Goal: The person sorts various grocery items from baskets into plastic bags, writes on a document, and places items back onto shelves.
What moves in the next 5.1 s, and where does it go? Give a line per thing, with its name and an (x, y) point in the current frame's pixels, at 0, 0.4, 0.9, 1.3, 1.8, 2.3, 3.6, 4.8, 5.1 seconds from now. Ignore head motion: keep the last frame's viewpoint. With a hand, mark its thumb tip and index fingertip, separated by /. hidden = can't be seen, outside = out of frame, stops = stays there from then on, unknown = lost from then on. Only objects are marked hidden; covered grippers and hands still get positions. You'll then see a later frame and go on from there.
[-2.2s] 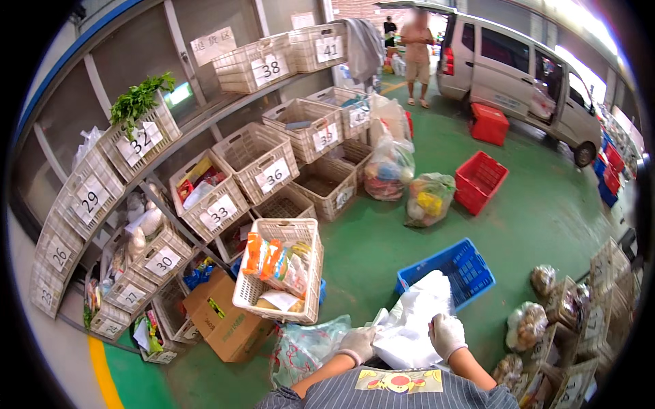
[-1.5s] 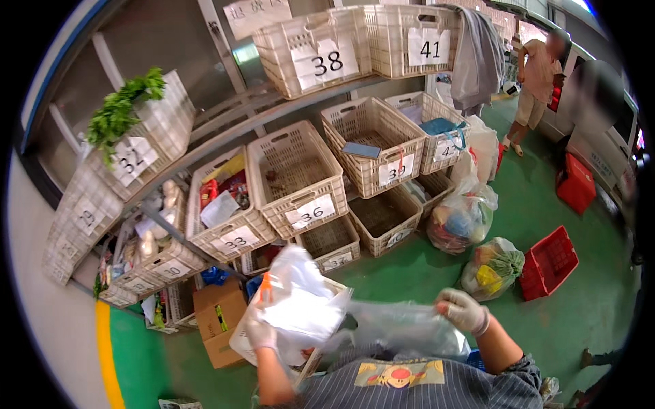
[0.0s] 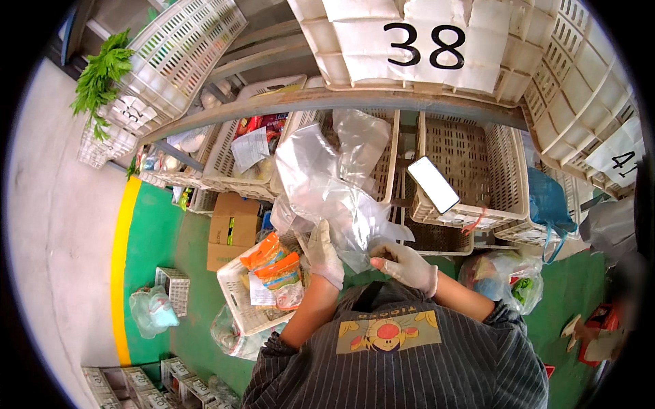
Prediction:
clear plastic bag: (343, 220) (317, 218) (323, 231) (333, 229) (340, 231) (326, 258) (225, 317) (209, 300) (201, 289)
orange snack packet: (281, 279) (281, 279) (281, 279) (281, 279) (281, 279) (281, 279) (281, 279) (249, 267) (237, 303)
clear packet of white food with yellow label: hidden hidden hidden hidden hidden hidden (302, 283) (277, 270) (270, 266)
left hand: (323, 223)/(329, 216) (325, 240)/(332, 238) (324, 250)/(338, 246) (343, 253)/(355, 263) (365, 273)/(361, 275) (297, 288)/(276, 292) (230, 345)/(239, 348) (189, 310)/(200, 304) (182, 304)/(197, 299)
right hand: (372, 262)/(374, 260) (359, 251)/(353, 242) (355, 281)/(347, 263) (372, 266)/(373, 258) (368, 282)/(363, 275) (388, 213)/(372, 227) (304, 287)/(311, 271) (278, 270)/(280, 258) (253, 307)/(249, 299)

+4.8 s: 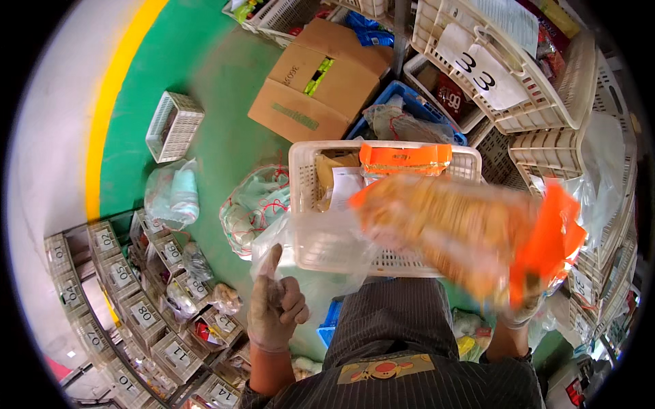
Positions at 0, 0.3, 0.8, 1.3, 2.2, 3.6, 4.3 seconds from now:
clear plastic bag: (312, 251) (317, 238) (379, 228) (373, 221) (360, 222) (374, 219) (406, 216)
orange snack packet: (466, 235) (363, 260) (381, 220) (373, 216) (351, 216) (350, 217) (373, 213)
orange snack packet: (405, 164) (405, 164) (405, 164) (382, 165) (402, 237) (378, 198) (412, 185)
clear packet of white food with yellow label: (432, 209) (434, 203) (434, 203) (434, 203) (434, 203) (450, 196) (460, 231)
left hand: (255, 273)/(278, 248) (252, 286)/(286, 250) (338, 265)/(354, 264) (337, 265)/(347, 264) (349, 260)/(356, 252) (346, 258)/(356, 244) (425, 293)/(429, 253)
right hand: (524, 288)/(526, 262) (391, 277)/(389, 260) (375, 271)/(370, 258) (403, 183)/(409, 165) (435, 224)/(422, 226) (452, 217)/(458, 194) (410, 257)/(399, 242)

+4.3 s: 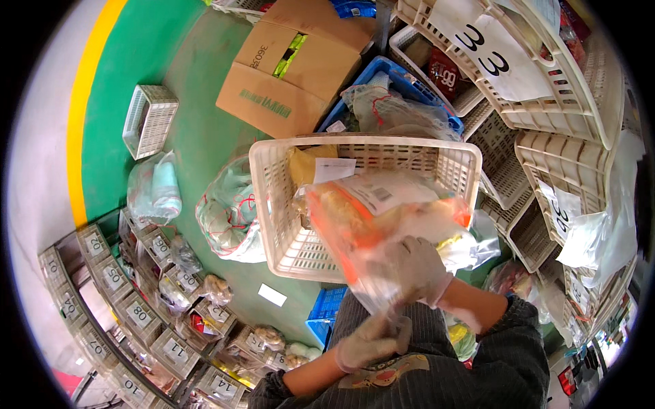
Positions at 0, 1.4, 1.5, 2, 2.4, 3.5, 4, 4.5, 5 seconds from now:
clear plastic bag: (384, 235) (365, 225) (379, 210) (390, 211) (381, 187) (399, 185) (384, 199) (361, 228) (365, 235)
orange snack packet: (343, 233) (336, 224) (345, 211) hidden hidden hidden hidden hidden hidden
orange snack packet: (389, 208) (316, 204) (342, 191) (367, 190) (366, 171) (384, 159) (362, 179) (318, 216) (315, 227)
clear packet of white food with yellow label: (450, 248) (398, 257) (373, 237) (378, 247) (397, 225) (423, 189) (391, 212) (365, 230) (364, 237)
packet of yellow tofu sheets: (307, 169) (307, 169) (307, 169) (307, 169) (307, 169) (307, 169) (307, 169) (301, 180) (299, 195)
left hand: (397, 343)/(409, 283) (380, 340)/(426, 291) (361, 272)/(373, 254) (358, 230)/(364, 228) (353, 199)/(360, 184) (372, 194)/(383, 193) (351, 257)/(361, 254) (372, 270)/(382, 268) (371, 273)/(381, 272)
right hand: (389, 278)/(376, 262) (399, 249)/(383, 233) (394, 237)/(379, 224) (409, 255)/(393, 238) (422, 235)/(411, 215) (379, 184)/(379, 172) (459, 264)/(458, 247) (322, 176)/(317, 143) (333, 197)/(333, 177)

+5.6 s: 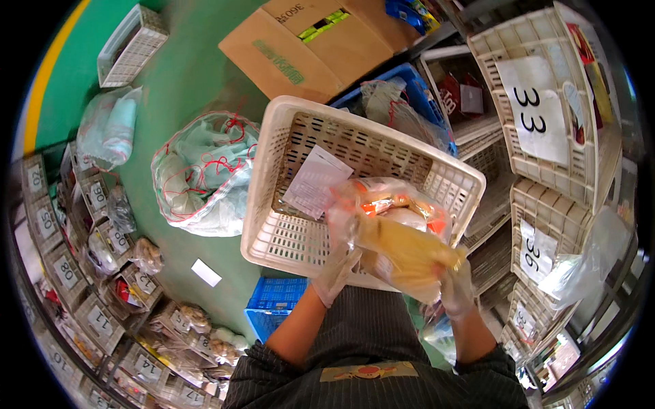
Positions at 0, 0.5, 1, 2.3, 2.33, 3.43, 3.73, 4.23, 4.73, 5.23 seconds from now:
clear plastic bag: (389, 217) (389, 219) (388, 216) (369, 211) (370, 209) (389, 218) (394, 215) (398, 214) (392, 198) (391, 191)
packet of yellow tofu sheets: (404, 254) (375, 232) (390, 219) (370, 212) (363, 212) (410, 218) (397, 215) (386, 207) (383, 195) (383, 188)
white printed paper slip: (316, 182) (316, 182) (316, 182) (411, 247) (403, 243) (372, 230) (370, 230) (366, 231) (369, 215) (368, 204)
left hand: (358, 251)/(356, 228) (365, 248)/(352, 218) (401, 231)/(390, 207) (359, 243)/(359, 220) (362, 245)/(361, 220) (402, 258)/(397, 244) (397, 250)/(391, 240) (391, 252)/(392, 240) (381, 246)/(389, 243) (384, 245)/(393, 242)
right hand: (439, 266)/(432, 256) (400, 229)/(401, 218) (423, 273)/(432, 265) (416, 228)/(417, 199) (410, 228)/(412, 199) (429, 246)/(444, 234) (439, 253)/(435, 250) (405, 261)/(405, 256) (411, 256)/(405, 245) (394, 241)/(399, 235)

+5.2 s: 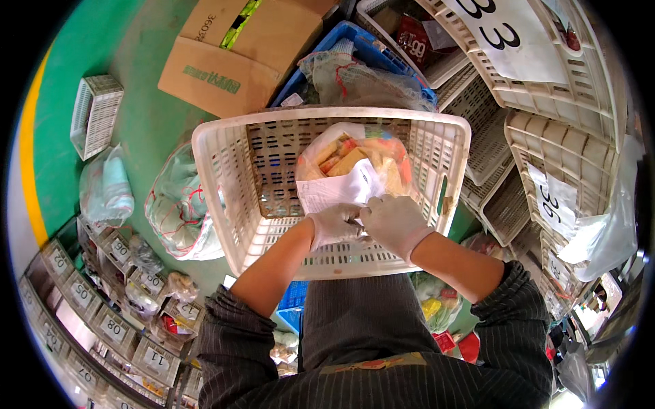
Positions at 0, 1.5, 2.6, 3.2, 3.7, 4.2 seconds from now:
clear plastic bag: (355, 172) (370, 169) (360, 174) (367, 178) (377, 175) (381, 175)
packet of yellow tofu sheets: (358, 164) (370, 184) (366, 179) (369, 183) stops
white printed paper slip: (338, 191) (353, 215) (344, 210) (348, 213) stops
right hand: (371, 228)/(376, 219) (397, 236)/(396, 228) (383, 230)/(377, 228) (388, 239)/(391, 231) (376, 229)/(376, 228) (378, 241)/(380, 229)

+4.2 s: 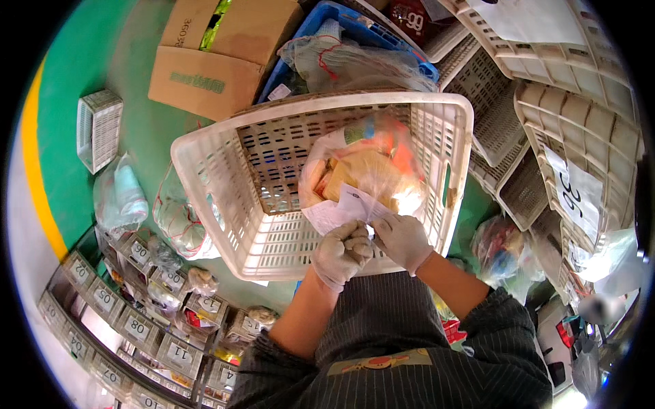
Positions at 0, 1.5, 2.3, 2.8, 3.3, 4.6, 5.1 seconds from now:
white perforated plastic crate: (325, 182) (325, 182) (325, 182) (325, 182) (325, 182) (590, 346) hidden
clear plastic bag: (363, 172) (488, 395) (488, 312) (490, 303) (493, 315) hidden hidden
white printed paper slip: (343, 210) (453, 363) (485, 308) (488, 303) hidden hidden hidden
left hand: (354, 217)/(356, 223) (309, 254)/(304, 241) (352, 313)/(343, 302) (377, 328)/(367, 320) (338, 326)/(334, 318) (268, 400)/(284, 378) unknown
right hand: (376, 238)/(377, 224) (439, 387)/(439, 380) (483, 306)/(479, 305) (484, 300)/(483, 299) (435, 288)/(426, 280) unknown

